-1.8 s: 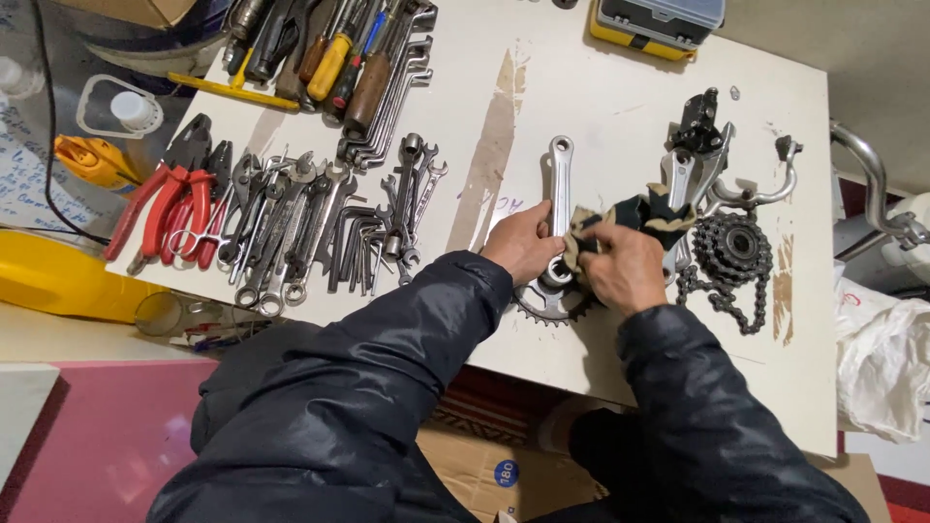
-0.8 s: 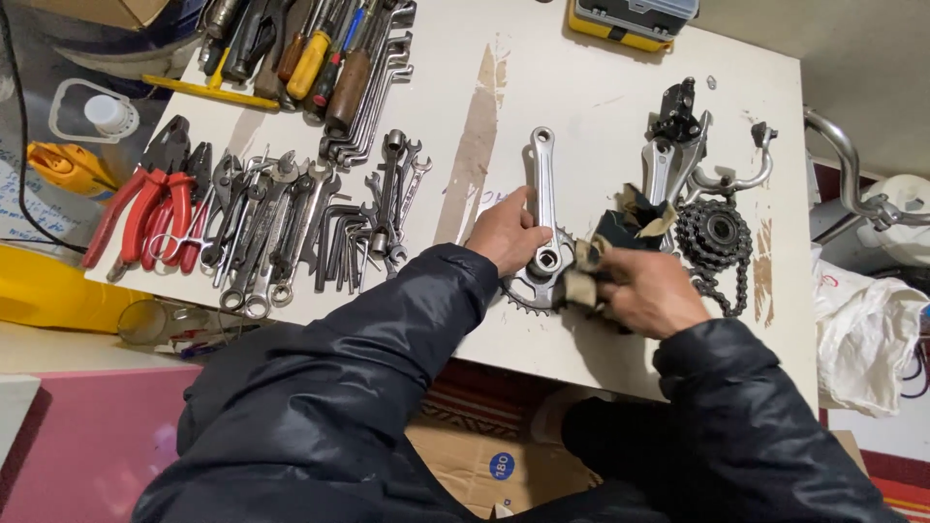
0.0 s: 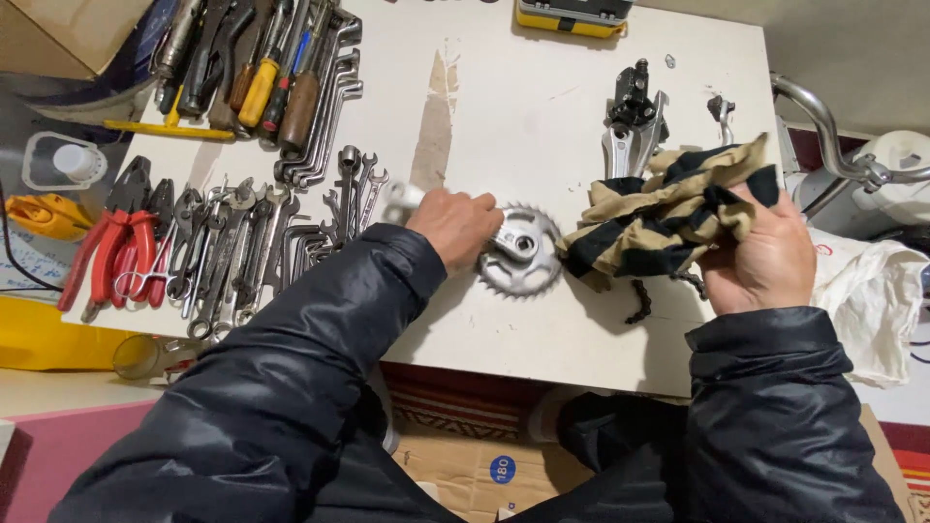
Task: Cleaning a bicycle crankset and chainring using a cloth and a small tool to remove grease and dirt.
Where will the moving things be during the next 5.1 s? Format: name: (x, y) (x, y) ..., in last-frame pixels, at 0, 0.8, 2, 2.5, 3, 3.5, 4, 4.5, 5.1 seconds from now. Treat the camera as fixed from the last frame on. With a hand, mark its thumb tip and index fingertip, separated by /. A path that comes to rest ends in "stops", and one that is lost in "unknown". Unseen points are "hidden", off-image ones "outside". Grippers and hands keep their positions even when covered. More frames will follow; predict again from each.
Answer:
silver crank arm with chainring: (516, 244) (503, 210) (503, 213) stops
black and beige cloth: (666, 212) (584, 214) (592, 220) (568, 221) (572, 220) (578, 212) (569, 213) (566, 201) (565, 202)
left hand: (475, 223)/(478, 231) (485, 260)/(458, 239) (490, 279)/(480, 268) (488, 283)/(481, 283) stops
right hand: (717, 176)/(729, 154) (571, 229)/(573, 210) (538, 260)/(542, 243) (516, 268)/(516, 251) (531, 269)/(524, 248) (545, 255)/(545, 232) (528, 269)/(527, 245) (537, 247)/(538, 218) (531, 243)/(543, 200)

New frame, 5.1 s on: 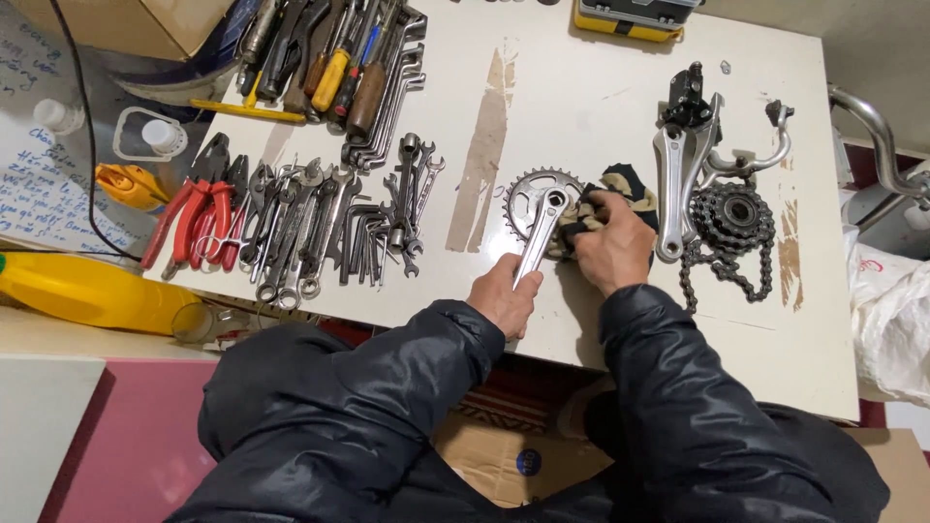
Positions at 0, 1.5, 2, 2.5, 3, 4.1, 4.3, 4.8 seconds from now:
silver crank arm with chainring: (551, 208) (551, 210) (554, 212) (552, 209) (554, 209) (556, 211) (556, 211) (534, 146)
black and beige cloth: (613, 199) (618, 201) (626, 207) (617, 219) (622, 213) (616, 222) (611, 223) (574, 239)
left hand: (532, 275)/(527, 274) (532, 274)/(529, 274) (532, 277)/(526, 274) (530, 272)/(526, 273) (534, 274)/(527, 272) (533, 272)/(525, 269) (533, 272)/(525, 273) (514, 210)/(524, 238)
right hand: (576, 238)/(591, 197) (591, 225)/(586, 204) (586, 240)/(582, 220) (576, 255)/(573, 232) (582, 248)/(578, 223) (581, 270)/(574, 245) (587, 270)/(578, 247) (568, 275)/(554, 260)

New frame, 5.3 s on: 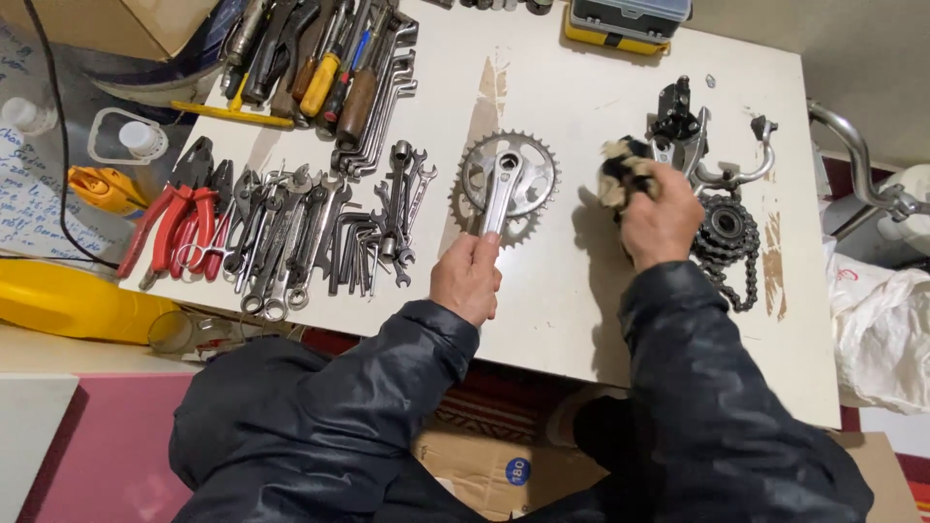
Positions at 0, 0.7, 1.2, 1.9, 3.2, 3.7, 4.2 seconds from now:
silver crank arm with chainring: (506, 173) (575, 199) (607, 151) (625, 163) (613, 193) (632, 194) (581, 162)
black and beige cloth: (625, 174) (611, 213) (680, 196) (675, 164) (683, 178) (714, 164) (683, 182)
left hand: (489, 234)/(497, 260) (578, 271)/(563, 302) (578, 200)/(574, 243) (599, 211)/(572, 260) (572, 216)/(540, 243) (594, 231)/(567, 267) (544, 198)/(521, 235)
right hand: (642, 201)/(636, 172) (601, 207)/(613, 180) (691, 139)/(719, 126) (681, 132)/(721, 87) (633, 181)/(651, 151) (706, 111)/(703, 141) (727, 131)/(696, 123)

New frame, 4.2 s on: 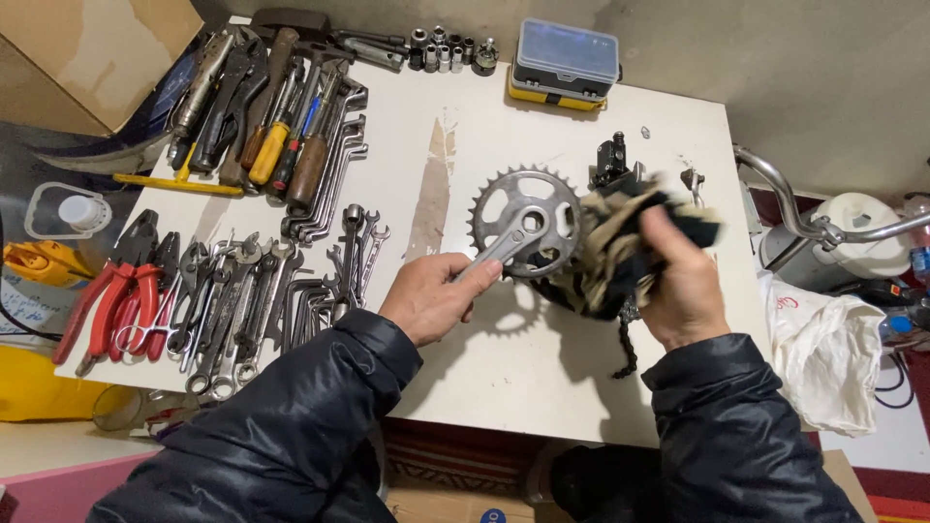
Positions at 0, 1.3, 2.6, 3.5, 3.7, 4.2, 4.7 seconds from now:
silver crank arm with chainring: (525, 227) (539, 260) (548, 271) (543, 272) (549, 269) (556, 298) (555, 301)
black and beige cloth: (618, 247) (590, 243) (596, 226) (589, 239) (592, 234) (581, 233) (593, 240)
left hand: (492, 263)/(473, 297) (505, 288)/(477, 316) (510, 297)/(484, 317) (501, 296)/(478, 315) (507, 295)/(482, 317) (515, 319)/(490, 333) (511, 322)/(487, 333)
right hand: (651, 204)/(625, 192) (577, 269)/(597, 208) (616, 267)/(595, 194) (577, 257)/(594, 201) (582, 234)/(593, 196) (602, 270)/(580, 212) (572, 236)/(580, 217)

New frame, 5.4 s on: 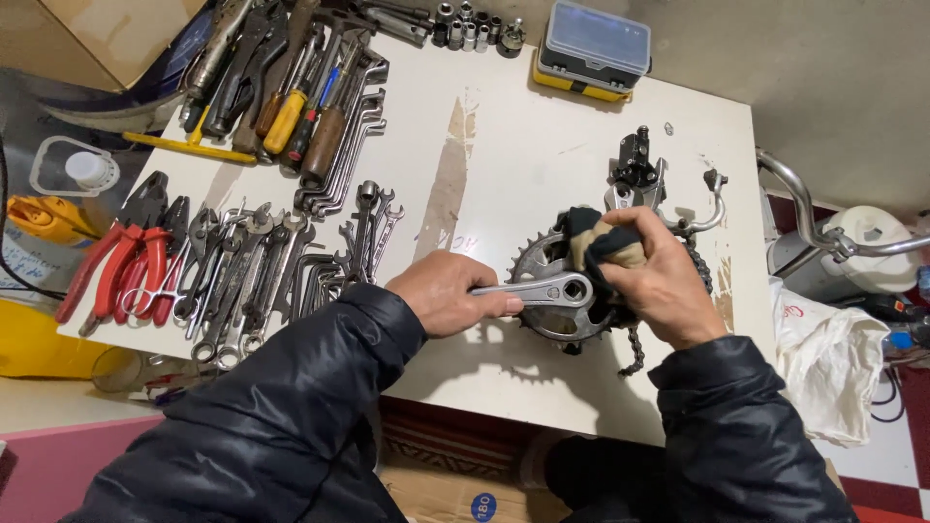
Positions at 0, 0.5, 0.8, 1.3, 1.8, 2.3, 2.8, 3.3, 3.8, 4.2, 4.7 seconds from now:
silver crank arm with chainring: (562, 289) (570, 296) (569, 306) (571, 286) (566, 256) (578, 254) (579, 255) (562, 215) (574, 219) (566, 217) (567, 212)
black and beige cloth: (603, 247) (593, 247) (601, 256) (610, 251) (626, 250) (642, 224) (645, 220) (616, 266) (623, 248) stops
left hand: (516, 305)/(493, 315) (524, 312)/(500, 324) (523, 320)/(496, 323) (526, 302)/(501, 311) (523, 278)/(494, 297) (533, 282)/(508, 303) (536, 283)/(511, 305) (525, 252)/(501, 284) (538, 259)/(517, 292) (530, 258)/(515, 292) (533, 253)/(515, 291)
right hand: (592, 277)/(603, 222) (570, 266)/(593, 235) (589, 282)/(589, 240) (605, 275)/(608, 214) (608, 262)/(622, 204) (634, 221)/(642, 216) (639, 213)/(651, 210) (627, 226)/(629, 208) (630, 212)/(640, 216) (611, 233)/(637, 218) (621, 218)/(634, 214)

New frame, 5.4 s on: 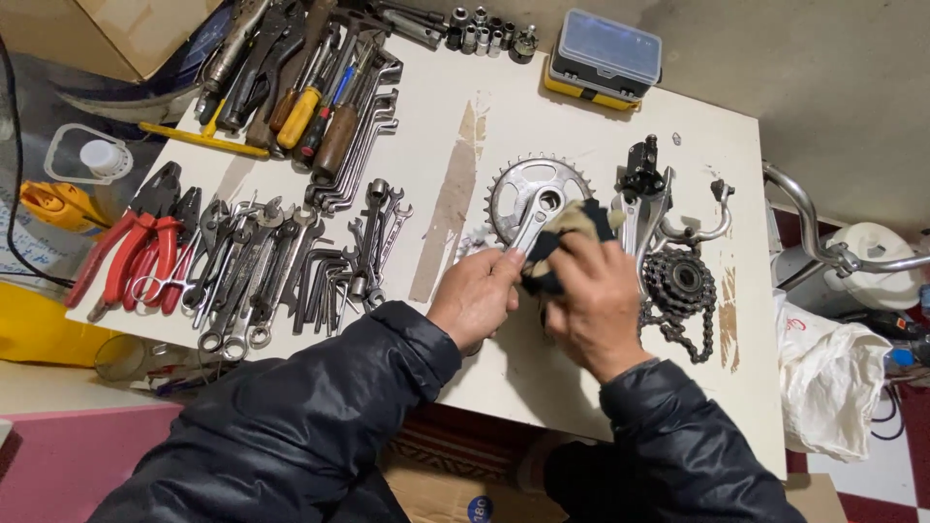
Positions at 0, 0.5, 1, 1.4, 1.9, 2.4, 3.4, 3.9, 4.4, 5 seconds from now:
silver crank arm with chainring: (542, 208) (547, 211) (552, 209) (549, 210) (552, 205) (559, 214) (559, 229) (574, 255) (553, 261) (516, 278)
black and beige cloth: (570, 237) (586, 224) (577, 234) (574, 238) (587, 242) (587, 237) (605, 253) (616, 243) (615, 257) (555, 261)
left hand: (515, 249)/(518, 283) (522, 256)/(527, 289) (520, 255)/(533, 289) (521, 256)/(534, 290) (522, 254)/(535, 285) (528, 265)/(539, 296) (526, 271)/(530, 306) (537, 291)/(532, 327) (521, 295)/(509, 318) (490, 300)/(479, 328)
right hand: (558, 292)/(551, 257) (569, 269)/(566, 244) (569, 267)/(565, 244) (565, 281)/(567, 252) (588, 245)/(602, 219) (590, 251)/(592, 220) (613, 239)/(618, 221) (624, 228)/(623, 220) (629, 241)/(631, 227) (571, 275)/(558, 248)

